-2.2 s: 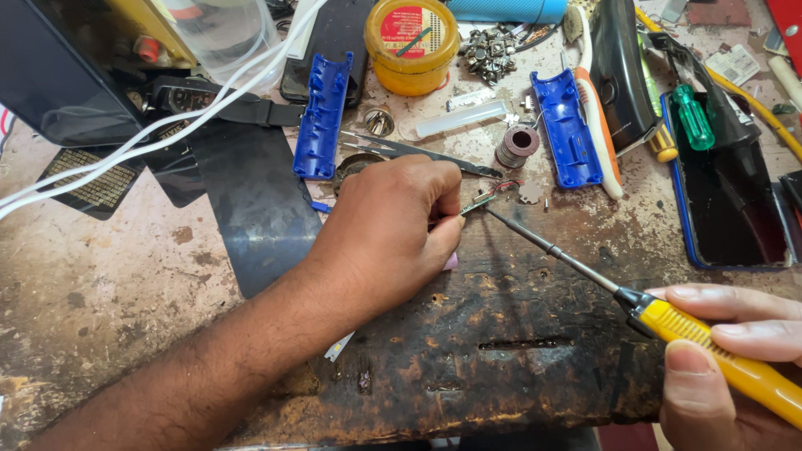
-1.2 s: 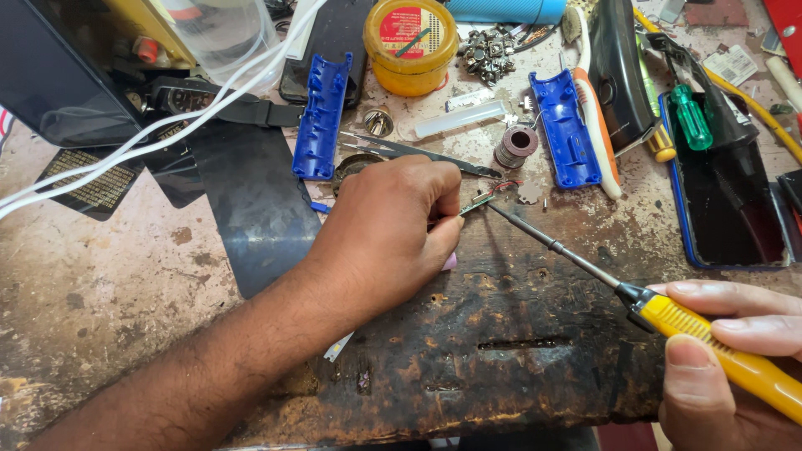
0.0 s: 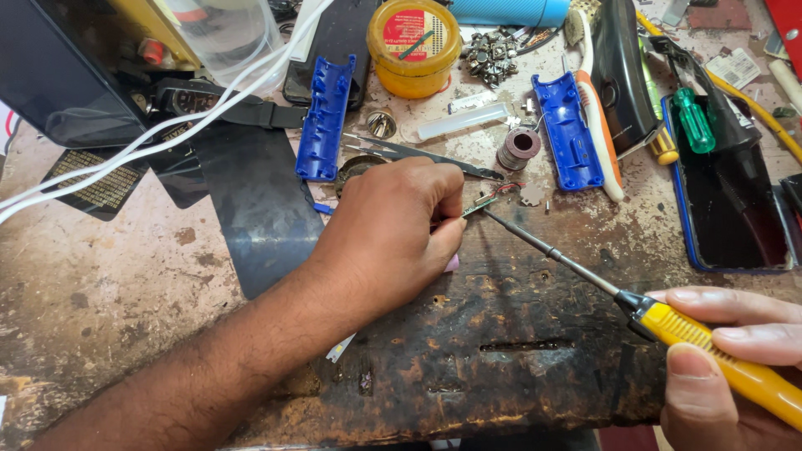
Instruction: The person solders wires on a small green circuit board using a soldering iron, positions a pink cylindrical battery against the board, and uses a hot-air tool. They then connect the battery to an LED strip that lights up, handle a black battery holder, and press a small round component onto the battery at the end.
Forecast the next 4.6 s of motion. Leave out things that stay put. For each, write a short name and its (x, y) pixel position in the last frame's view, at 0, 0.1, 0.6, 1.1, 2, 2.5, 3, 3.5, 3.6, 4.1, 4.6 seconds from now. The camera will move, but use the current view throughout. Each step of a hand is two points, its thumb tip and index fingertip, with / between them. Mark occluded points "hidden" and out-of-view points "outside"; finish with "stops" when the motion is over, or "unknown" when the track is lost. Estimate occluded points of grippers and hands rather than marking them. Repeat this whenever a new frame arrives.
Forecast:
yellow soldering iron: (670, 326) (667, 325) (666, 326) (673, 331) (767, 233) (765, 264) (766, 271) outside outside outside outside
small green circuit board: (480, 207) (479, 207) (479, 207) (479, 208) (480, 179) (477, 184) (481, 190) (474, 178) (462, 179) (465, 165) (459, 159)
pink cylindrical battery: (452, 263) (452, 263) (452, 263) (452, 263) (452, 263) (452, 263) (452, 263) (421, 251) (418, 260) (399, 263) (398, 255)
white LED strip: (340, 348) (340, 348) (340, 348) (340, 348) (398, 320) (365, 336) (361, 339) (334, 342) (319, 344) (296, 345) hidden
left hand: (452, 222)/(439, 219) (452, 222)/(440, 219) (451, 221)/(439, 218) (451, 222)/(438, 219) (453, 191)/(462, 189) (436, 199)/(448, 196) (428, 205)/(452, 192) (439, 195)/(449, 187) (438, 188)/(442, 202) (425, 185)/(437, 193) (430, 174)/(451, 181)
right hand: (683, 352)/(725, 348) (682, 354)/(724, 349) (677, 355)/(724, 353) (690, 353)/(725, 351) (746, 310)/(724, 330) (742, 307)/(734, 342) (741, 315)/(782, 365) outside/(797, 308) outside outside outside

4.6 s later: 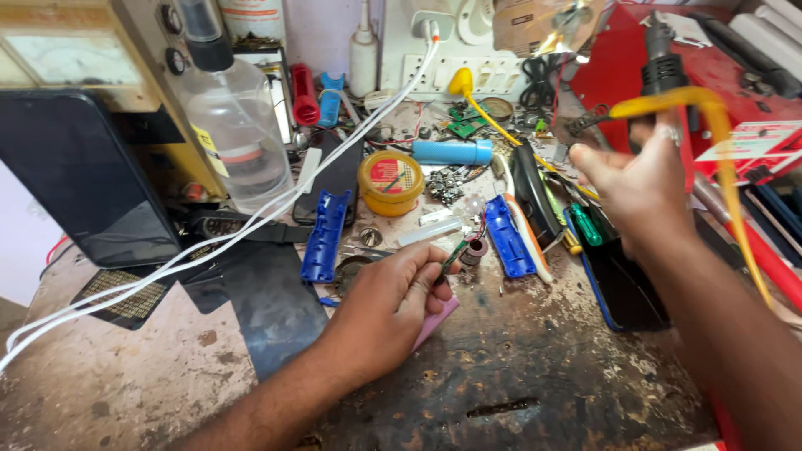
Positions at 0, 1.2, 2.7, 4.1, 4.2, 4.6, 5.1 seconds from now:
yellow soldering iron: (645, 106) (628, 118) stops
small green circuit board: (455, 256) (478, 252) (509, 218) (482, 247) (475, 248) (466, 260) (471, 267)
pink cylindrical battery: (436, 319) (466, 305) (499, 257) (458, 300) (462, 293) (457, 308) (457, 308)
white LED strip: hidden (414, 352) (443, 299) hidden hidden hidden hidden
left hand: (438, 267)/(450, 271) (481, 280)/(488, 271) (462, 285)/(490, 270) (483, 281)/(473, 264) (482, 274)/(474, 263) (466, 275)/(463, 275) (473, 278)/(469, 277)
right hand: (579, 151)/(641, 117) (490, 255)/(495, 246) (531, 209)/(527, 197) (500, 243)/(503, 231) (492, 249)/(497, 238) (481, 256)/(472, 242) (484, 257)/(473, 247)

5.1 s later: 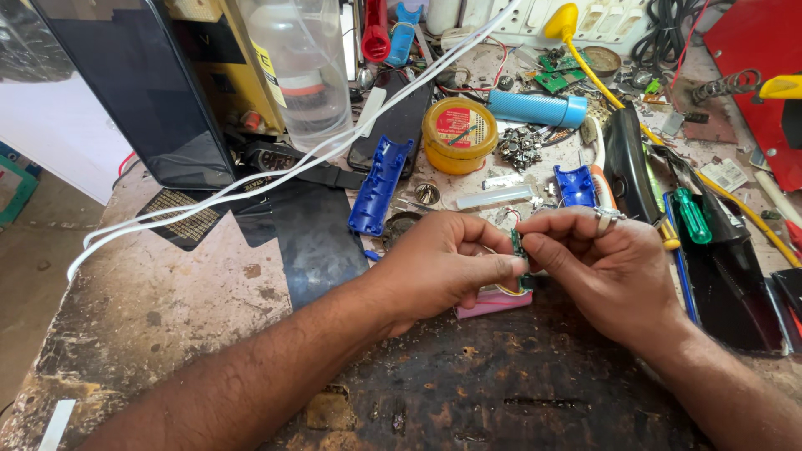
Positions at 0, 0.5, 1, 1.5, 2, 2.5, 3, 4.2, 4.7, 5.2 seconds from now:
small green circuit board: (519, 253) (532, 256) (514, 248) (511, 242) (501, 229) (499, 236) (501, 229) (489, 227) hidden hidden
pink cylindrical battery: (494, 302) (494, 302) (494, 302) (475, 304) (535, 269) (513, 293) (520, 289) (513, 292) (538, 266) (537, 264)
left hand: (519, 266)/(514, 263) (501, 236)/(515, 250) (503, 268)/(502, 257) (498, 266)/(497, 254) (489, 254)/(488, 245) (484, 254)/(481, 249) (500, 255)/(485, 244) (490, 243)/(470, 243) (537, 280)/(518, 192) (528, 274)/(548, 224)
right hand: (536, 244)/(525, 229) (550, 241)/(541, 228) (564, 245)/(589, 202) (489, 328)/(524, 297) (543, 264)/(539, 242) (521, 298)/(531, 270) (527, 293)/(539, 268) (506, 310)/(513, 268) (567, 250)/(558, 216) (551, 294)/(557, 231)

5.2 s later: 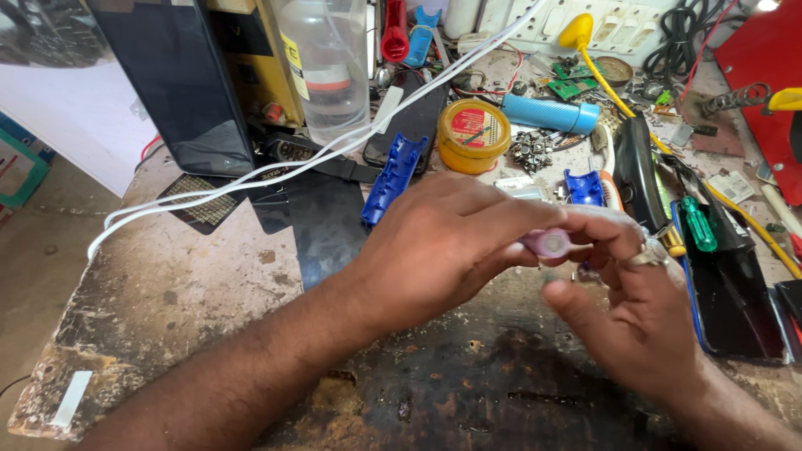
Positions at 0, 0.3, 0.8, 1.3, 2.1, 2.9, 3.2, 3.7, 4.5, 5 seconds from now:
pink cylindrical battery: (546, 244) (546, 253) (545, 269) (523, 275) (524, 274) (524, 284) (520, 286) (521, 285) (526, 282) (526, 281)
white LED strip: hidden (426, 333) (426, 282) (427, 233) hidden hidden hidden (360, 278) hidden hidden
left hand: (534, 264)/(555, 216) (505, 281)/(528, 169) (474, 250)/(488, 246) (438, 255)/(456, 230) (433, 238)/(446, 226) (438, 238)/(452, 224) (435, 241)/(453, 224) (465, 220)/(481, 201) (518, 300)/(545, 261) (521, 303)/(531, 271)
right hand: (554, 286)/(563, 227) (560, 252)/(574, 217) (535, 285)/(557, 255) (515, 290)/(534, 252) (518, 291)/(526, 264) (513, 305)/(527, 270) (517, 307)/(527, 263) (518, 306)/(532, 278) (534, 307)/(559, 273) (545, 295)/(549, 274)

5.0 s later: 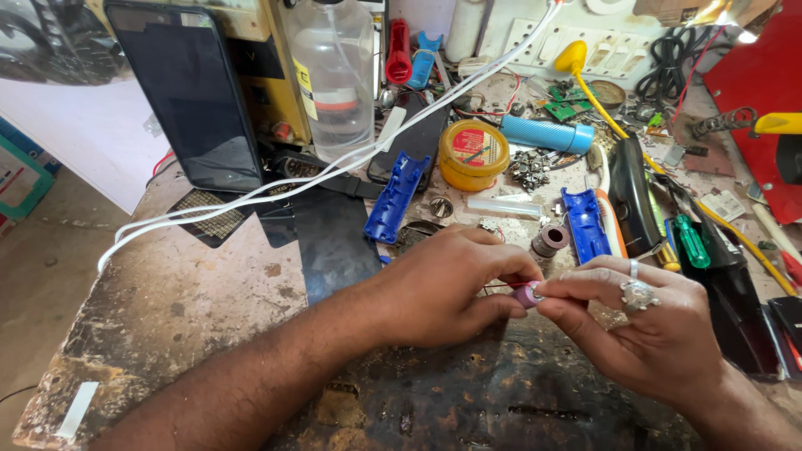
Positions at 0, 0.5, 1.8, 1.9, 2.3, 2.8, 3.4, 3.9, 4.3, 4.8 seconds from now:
pink cylindrical battery: (526, 294) (520, 299) (519, 294) (520, 295) (525, 294) (511, 259) (532, 326) (520, 282) (518, 304) (203, 186)
white LED strip: hidden hidden (361, 304) (362, 305) (356, 317) (348, 336) hidden hidden hidden hidden
left hand: (522, 316)/(531, 285) (497, 322)/(515, 290) (520, 325)/(533, 275) (523, 324)/(529, 281) (527, 322)/(532, 272) (512, 270)/(520, 244) (532, 358)/(533, 308) (528, 307)/(519, 283) (524, 320)/(523, 298) (208, 204)/(206, 166)
right hand: (545, 309)/(549, 288) (541, 317)/(546, 298) outside unknown

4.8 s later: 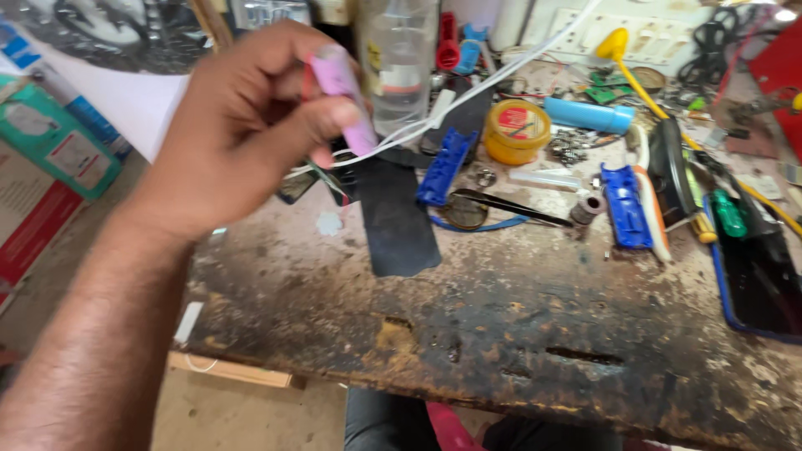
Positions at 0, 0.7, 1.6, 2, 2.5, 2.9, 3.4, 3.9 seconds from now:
small green circuit board: (330, 179) (136, 341) hidden hidden hidden hidden hidden hidden
pink cylindrical battery: (343, 100) (122, 291) (130, 301) (101, 292) (115, 288) (119, 284) stops
black rectangular battery holder: hidden (523, 216) (167, 236) (121, 209) (91, 215) outside outside (9, 250)
left hand: (347, 112)/(345, 87) (132, 306)/(111, 284) (147, 320)/(119, 291) (105, 295)/(102, 274) (137, 309)/(114, 286) (138, 304)/(116, 283) (142, 302)/(119, 283) (145, 297)/(118, 282)
right hand: (675, 264)/(690, 246) (515, 184)/(522, 149) (141, 257)/(156, 167) (101, 212)/(117, 148) (91, 247)/(66, 150) outside outside (33, 266)/outside

